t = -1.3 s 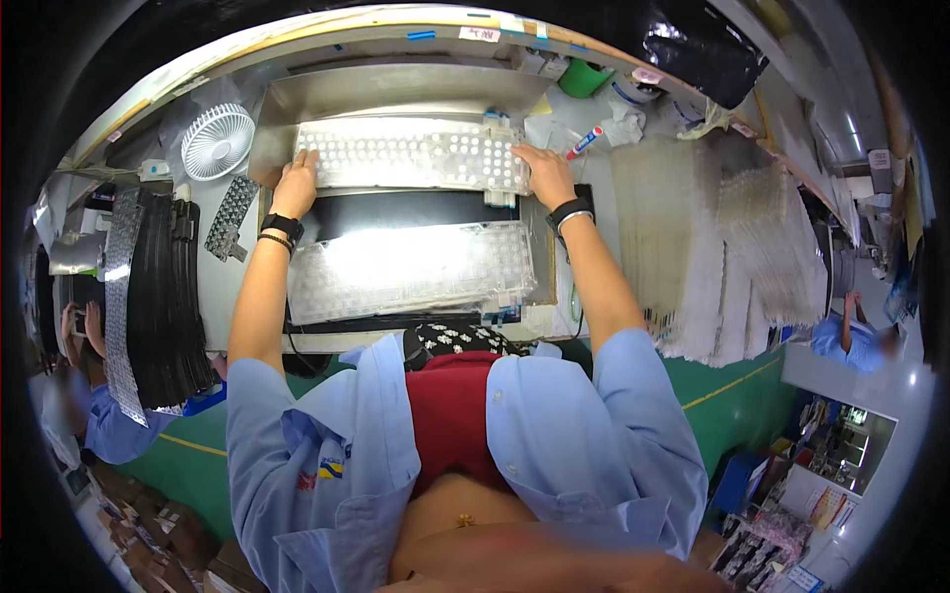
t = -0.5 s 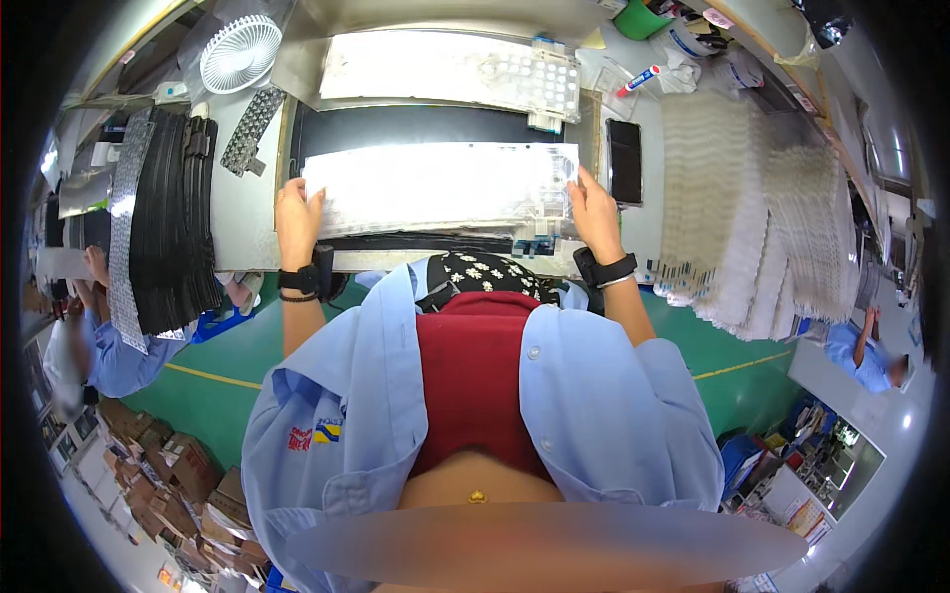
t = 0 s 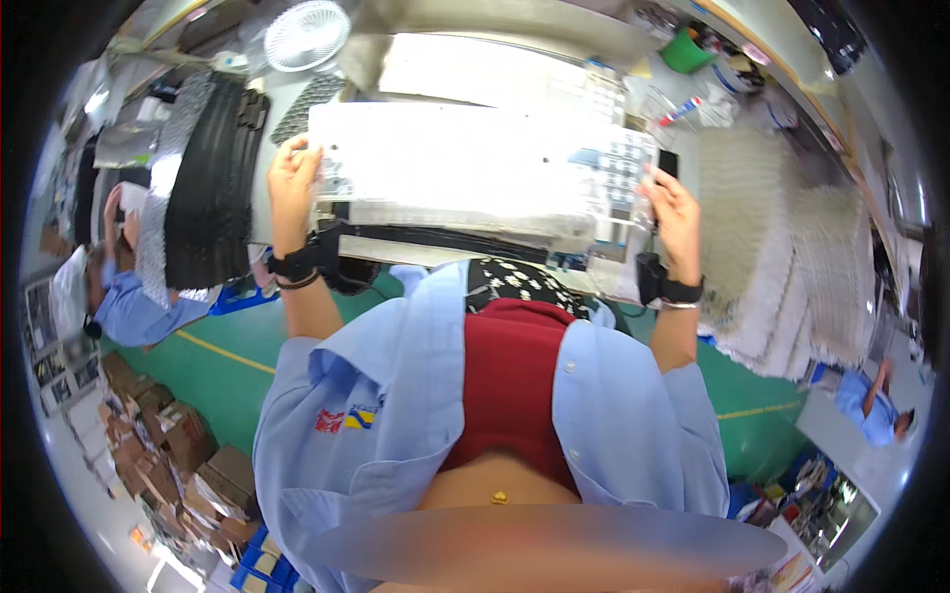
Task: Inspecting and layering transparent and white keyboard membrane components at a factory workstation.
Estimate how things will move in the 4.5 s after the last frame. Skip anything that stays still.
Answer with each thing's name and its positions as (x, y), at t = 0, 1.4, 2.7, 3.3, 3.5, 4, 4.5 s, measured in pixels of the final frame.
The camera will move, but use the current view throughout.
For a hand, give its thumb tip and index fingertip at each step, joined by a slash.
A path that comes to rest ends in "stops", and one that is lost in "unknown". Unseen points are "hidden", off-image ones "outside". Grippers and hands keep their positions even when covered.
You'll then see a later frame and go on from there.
translucent keyboard membrane sheet: (484, 160) (508, 162) (520, 120) (515, 84) stops
left hand: (318, 148)/(316, 137) (347, 156)/(344, 153) (371, 98)/(369, 95) (392, 65)/(384, 64) (384, 69)/(376, 66) (401, 72)/(385, 54) (409, 83)/(388, 60)
right hand: (649, 187)/(644, 168) (687, 206)/(691, 198) (640, 151)/(650, 141) (612, 126)/(621, 117) (609, 119)/(618, 113) (613, 124)/(632, 118) (611, 122)/(624, 116)

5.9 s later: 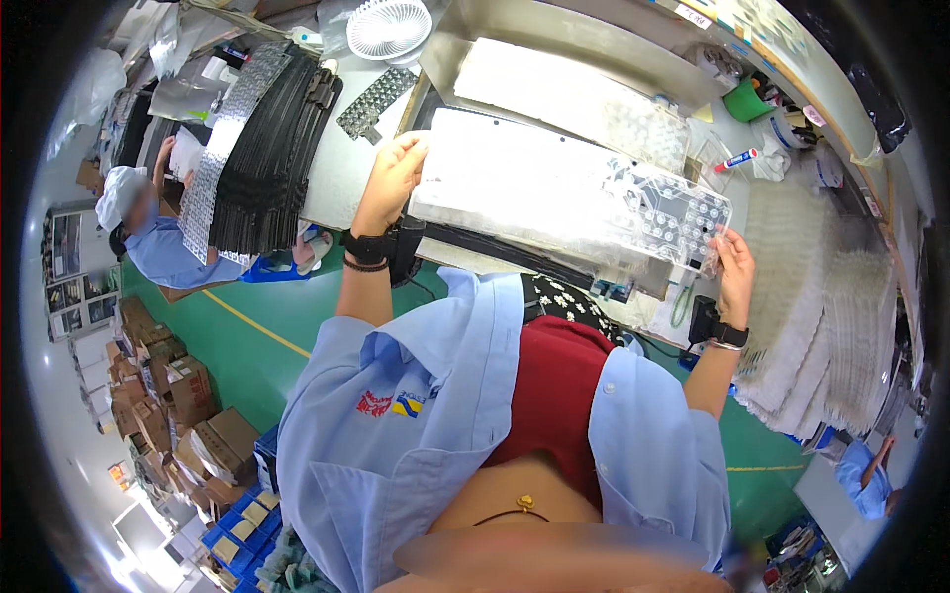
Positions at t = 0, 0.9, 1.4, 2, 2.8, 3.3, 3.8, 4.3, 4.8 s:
translucent keyboard membrane sheet: (573, 187) (586, 195) (583, 189) (568, 211) (549, 212) (553, 214) (551, 215) (544, 210) (576, 186)
left hand: (424, 142)/(436, 139) (440, 149)/(443, 143) (415, 147)/(415, 144) (421, 179)/(432, 176) (448, 192)/(446, 170) (460, 205)/(436, 169) (474, 211)/(460, 178) (472, 214)/(443, 178) (457, 154)/(441, 117)
right hand: (720, 240)/(717, 227) (740, 258)/(745, 255) (736, 252)/(741, 249) (711, 244)/(708, 240) (556, 189)/(552, 167) (677, 242)/(693, 229) (521, 190)/(523, 166) (672, 173)/(668, 178) (688, 246)/(693, 243)

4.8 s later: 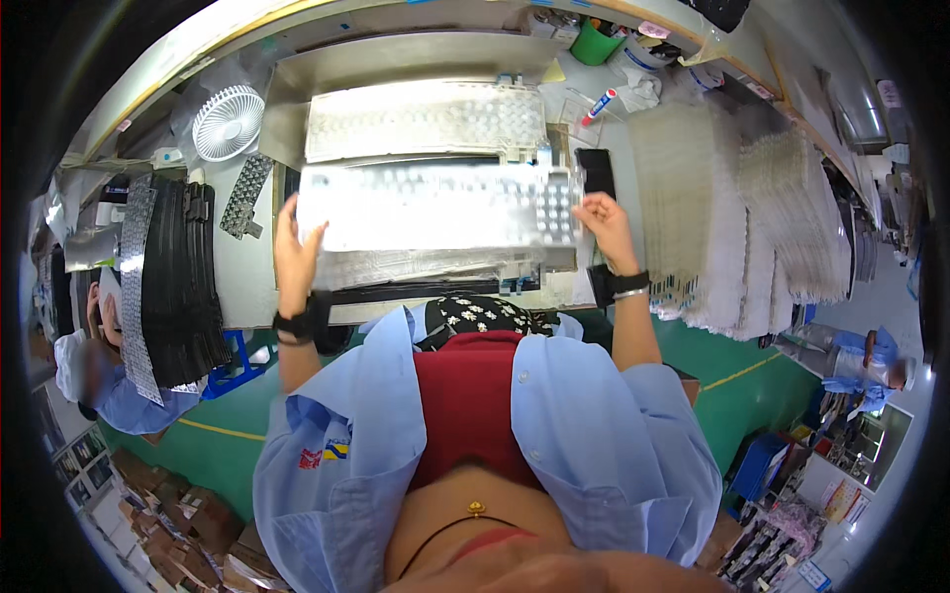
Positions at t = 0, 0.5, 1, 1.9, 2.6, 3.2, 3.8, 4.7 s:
translucent keyboard membrane sheet: (439, 208) (423, 123) stops
translucent keyboard membrane sheet: (423, 265) (423, 265) (421, 234) (377, 253) (370, 209) (392, 245) (401, 260) (429, 239)
left hand: (323, 225)/(297, 196) (324, 140)/(307, 132) (321, 255)/(298, 243) (256, 236)/(264, 228) (303, 228)/(290, 206) (305, 235)/(296, 235) (273, 239)/(264, 238) (277, 241)/(272, 241)
right hand: (576, 211)/(580, 206) (531, 121)/(541, 118) (536, 215)/(544, 204) (579, 183)/(571, 163) (623, 182)/(629, 162) (630, 197)/(633, 191) (616, 201)/(614, 197) (574, 206)/(574, 204)

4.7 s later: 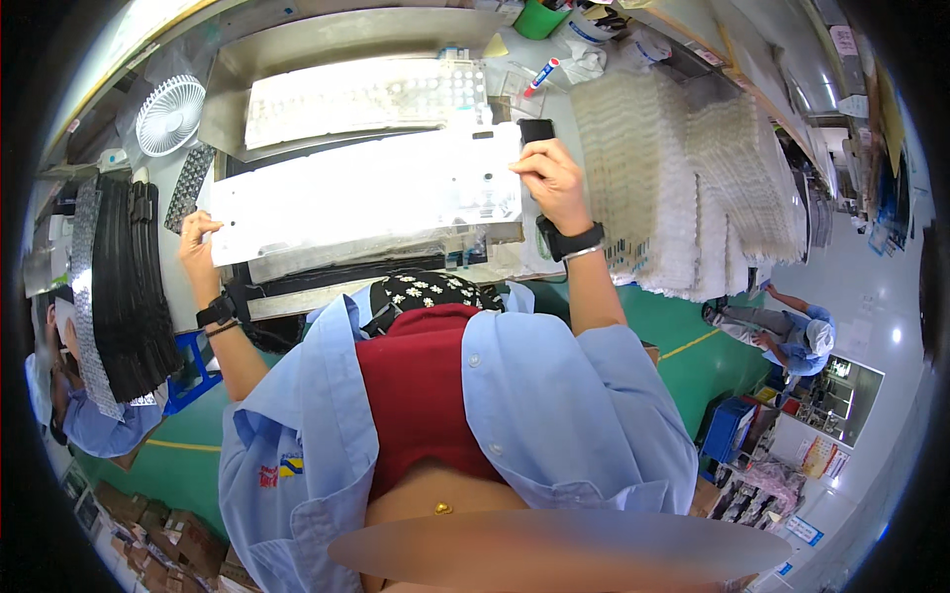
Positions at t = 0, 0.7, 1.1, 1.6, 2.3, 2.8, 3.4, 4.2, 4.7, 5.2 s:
translucent keyboard membrane sheet: (367, 193) (362, 212) (364, 214) (353, 172) (367, 98) (368, 98) (365, 100) stops
translucent keyboard membrane sheet: hidden hidden hidden (368, 223) (368, 223) (368, 223) (368, 223) (362, 219) (363, 189) (391, 135)
left hand: (221, 229)/(215, 229) (241, 234)/(240, 234) (246, 237)/(245, 233) (225, 176)/(226, 171) (256, 111)/(245, 103) (261, 109)/(247, 104) (269, 118)/(247, 110) (251, 245)/(239, 243) (222, 224)/(225, 213) (239, 206)/(221, 187)
right hand: (520, 172)/(520, 169) (492, 210)/(455, 216) (525, 217)/(497, 200) (495, 181)/(491, 170) (482, 106)/(488, 85) (489, 106)/(495, 89) (471, 96)/(491, 85) (480, 205)/(484, 185) (523, 163)/(524, 143) (576, 142)/(581, 127)

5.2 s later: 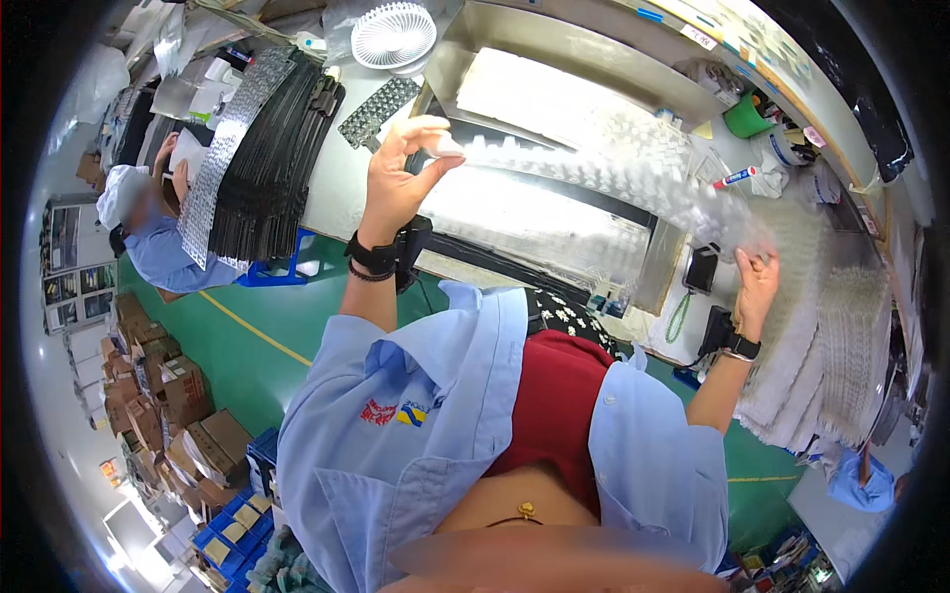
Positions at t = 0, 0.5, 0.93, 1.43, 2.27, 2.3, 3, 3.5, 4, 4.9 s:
translucent keyboard membrane sheet: (609, 170) (589, 210) (582, 201) (576, 204) (584, 119) stops
translucent keyboard membrane sheet: hidden hidden hidden hidden (531, 225) (531, 225) (531, 225) (535, 224) (535, 204) (541, 221)
left hand: (453, 157)/(445, 130) (454, 160)/(455, 157) (414, 151)/(413, 144) (396, 153)/(393, 149) (458, 82)/(472, 75) (457, 84)/(471, 76) (426, 169)/(411, 152) (410, 190)/(406, 183) (371, 157)/(371, 148) (437, 192)/(432, 184)
right hand: (743, 253)/(751, 241) (750, 270)/(755, 268) (739, 261)/(742, 256) (728, 257)/(734, 257) (697, 178)/(692, 173) (691, 175)/(686, 169) (653, 245)/(662, 233) (640, 263)/(653, 249) (672, 260)/(676, 239) (569, 227)/(577, 194)

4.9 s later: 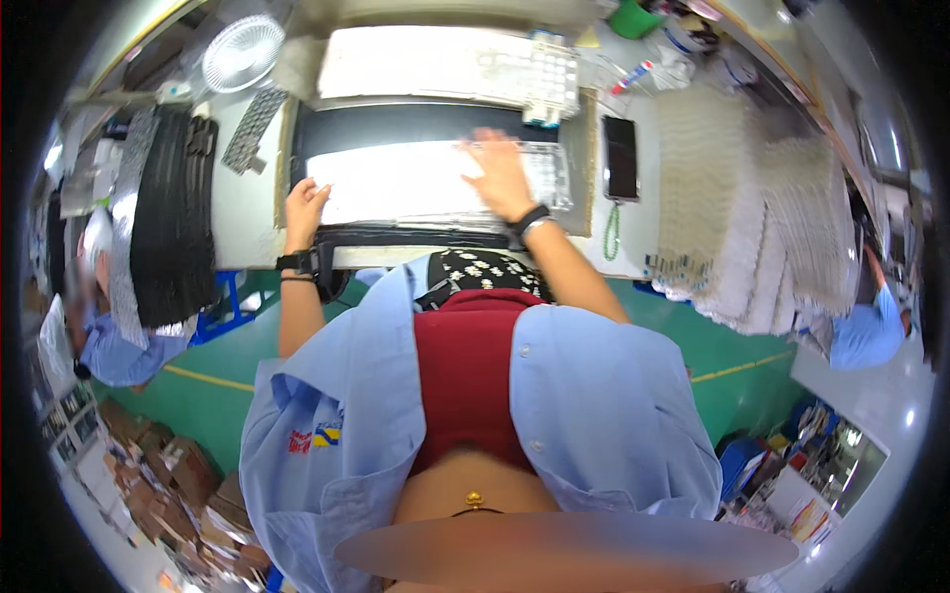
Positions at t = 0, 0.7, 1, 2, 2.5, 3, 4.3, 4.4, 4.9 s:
translucent keyboard membrane sheet: (438, 181) (448, 160) (454, 163) (453, 165) (448, 173) (454, 72) stops
left hand: (329, 189)/(322, 183) (314, 178)/(303, 172) (300, 176)/(296, 178) (272, 184)/(266, 185) (287, 181)/(283, 183) (319, 71)/(316, 68) (337, 62)/(326, 60) (336, 61)/(323, 58) (354, 76)/(327, 54)
right hand: (465, 177)/(462, 143) (613, 180)/(611, 170) (653, 173)/(653, 167) (632, 165)/(630, 159) (608, 167)/(605, 161) (589, 105)/(588, 104) (568, 93)/(568, 100) (566, 93)/(566, 100) (566, 91)/(580, 83)

